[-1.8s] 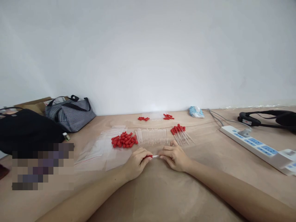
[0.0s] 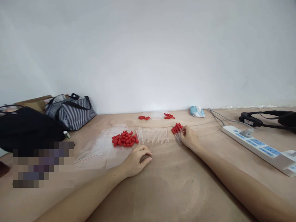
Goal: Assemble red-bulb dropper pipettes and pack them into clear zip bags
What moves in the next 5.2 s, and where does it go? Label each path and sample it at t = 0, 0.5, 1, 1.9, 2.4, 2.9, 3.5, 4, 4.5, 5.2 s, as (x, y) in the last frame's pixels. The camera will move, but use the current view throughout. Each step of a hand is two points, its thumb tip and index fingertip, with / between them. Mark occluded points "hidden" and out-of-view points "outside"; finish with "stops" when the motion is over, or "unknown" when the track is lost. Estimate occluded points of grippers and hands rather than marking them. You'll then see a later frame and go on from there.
red rubber bulb: hidden hidden hidden (147, 154) (148, 153) (149, 151) (149, 157) (149, 158) (165, 129) (169, 129)
clear glass pipette tube: hidden hidden hidden (163, 141) (160, 150) (158, 151) (158, 156) (156, 158) (170, 136) hidden
left hand: (151, 158)/(152, 158) (150, 158)/(153, 158) (143, 146)/(143, 146) (143, 156)/(149, 154) (149, 153)/(151, 154) (150, 152)/(152, 153) (151, 157)/(152, 161) (152, 158)/(152, 162) (144, 152)/(145, 146) (145, 153)/(144, 154)
right hand: (182, 132)/(182, 132) (175, 133)/(176, 135) (169, 133)/(170, 134) (166, 143)/(165, 144) (164, 152)/(161, 152) (162, 154)/(158, 153) (162, 156)/(159, 158) (159, 157)/(156, 160) (171, 139)/(170, 140) (170, 132)/(171, 134)

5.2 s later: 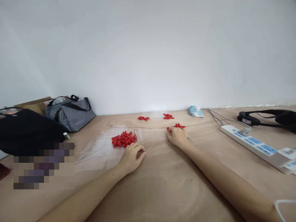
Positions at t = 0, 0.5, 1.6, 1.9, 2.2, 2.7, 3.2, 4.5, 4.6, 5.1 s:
red rubber bulb: hidden hidden (150, 159) (149, 153) (150, 152) (150, 157) (150, 159) (171, 130) hidden hidden
clear glass pipette tube: hidden hidden (161, 151) (160, 153) (159, 152) (159, 157) (158, 158) hidden hidden hidden
left hand: (145, 153)/(144, 154) (130, 137)/(127, 137) (153, 161)/(154, 156) (151, 155)/(152, 156) (152, 154)/(154, 156) (152, 158)/(155, 161) (153, 159)/(154, 164) (148, 155)/(150, 154) (147, 154)/(148, 152) (134, 143)/(131, 144)
right hand: (170, 132)/(170, 134) (166, 133)/(168, 134) (164, 153)/(164, 154) (164, 155)/(160, 154) (163, 156)/(159, 155) (163, 157)/(159, 158) (161, 158)/(160, 161) (169, 131)/(170, 134) (168, 131)/(168, 134) (164, 133)/(166, 134)

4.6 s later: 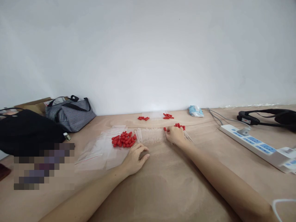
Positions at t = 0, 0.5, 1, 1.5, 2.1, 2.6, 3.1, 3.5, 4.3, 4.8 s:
red rubber bulb: hidden hidden (146, 150) (150, 152) (149, 153) (150, 160) (149, 157) (169, 129) hidden hidden
clear glass pipette tube: hidden hidden (165, 136) (160, 149) (157, 153) (158, 159) (157, 156) (174, 135) hidden hidden
left hand: (147, 154)/(148, 152) (134, 143)/(131, 144) (145, 150)/(146, 151) (149, 153)/(154, 153) (151, 153)/(153, 156) (154, 161)/(155, 165) (153, 158)/(154, 160) (149, 155)/(153, 152) unknown
right hand: (167, 131)/(168, 134) (164, 133)/(165, 134) (166, 136)/(166, 137) (165, 153)/(160, 152) (162, 157)/(156, 155) (162, 159)/(160, 161) (160, 158)/(158, 159) (173, 133)/(172, 133) (168, 133)/(169, 135) (165, 134)/(166, 134)

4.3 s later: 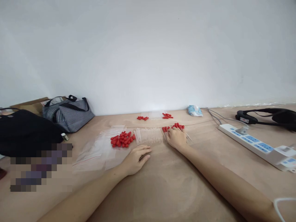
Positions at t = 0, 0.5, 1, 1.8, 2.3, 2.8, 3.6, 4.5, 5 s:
red rubber bulb: hidden hidden hidden hidden (149, 157) (149, 151) (149, 155) (150, 158) (157, 137)
clear glass pipette tube: hidden hidden (162, 141) (161, 152) (160, 152) (159, 151) (157, 155) (156, 157) (165, 140)
right hand: (167, 133)/(168, 135) (164, 134)/(166, 134) (166, 143)/(167, 143) (167, 152)/(168, 153) (163, 154)/(164, 153) (162, 151)/(163, 152) (160, 155)/(161, 158) (156, 156)/(156, 158) (169, 142)/(169, 143)

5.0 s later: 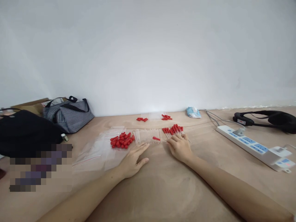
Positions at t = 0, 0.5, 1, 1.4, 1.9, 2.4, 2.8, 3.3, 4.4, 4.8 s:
red rubber bulb: (156, 138) (161, 130) stops
clear glass pipette tube: hidden hidden hidden hidden (157, 142) (160, 154) (158, 155) (158, 154) (156, 156) (156, 157)
left hand: (148, 159)/(151, 146) (150, 162)/(154, 152) (150, 162)/(155, 153) (141, 146)/(141, 144) (132, 133)/(129, 134) (150, 156)/(150, 155) (150, 156)/(153, 152) (150, 155)/(155, 154) (151, 157)/(155, 158) (151, 157)/(155, 158)
right hand: (168, 143)/(168, 144) (165, 135)/(164, 135) (162, 133)/(164, 136) (162, 134)/(163, 136) (160, 144)/(162, 145) (164, 156)/(165, 154) (160, 154)/(162, 155) (160, 154)/(161, 154) (159, 155)/(160, 158) (157, 156)/(157, 159)

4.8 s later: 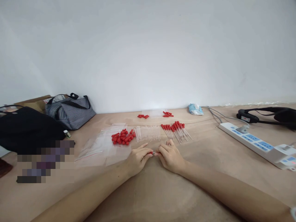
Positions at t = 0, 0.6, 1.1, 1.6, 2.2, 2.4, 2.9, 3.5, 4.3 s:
red rubber bulb: (151, 154) (157, 134) (169, 127) hidden hidden hidden hidden hidden hidden
clear glass pipette tube: (156, 154) (165, 138) hidden hidden hidden hidden hidden hidden hidden
red rubber bulb: hidden hidden hidden hidden hidden (134, 135) (151, 152) (152, 151) (150, 155)
clear glass pipette tube: hidden hidden hidden hidden hidden (157, 127) (162, 149) (160, 150) (158, 155)
left hand: (151, 154)/(155, 155) (149, 151)/(152, 143) (153, 162)/(158, 150) (153, 160)/(156, 151) (129, 137)/(126, 138) (134, 137)/(133, 138) (152, 154)/(155, 150) (152, 152)/(156, 152) (153, 156)/(155, 158)
right hand: (157, 152)/(157, 155) (169, 141)/(165, 140) (171, 133)/(170, 133) (162, 131)/(163, 132) (159, 130)/(160, 132) (159, 129)/(161, 131) (167, 150)/(162, 149) (165, 152)/(159, 150) (163, 155)/(160, 157)

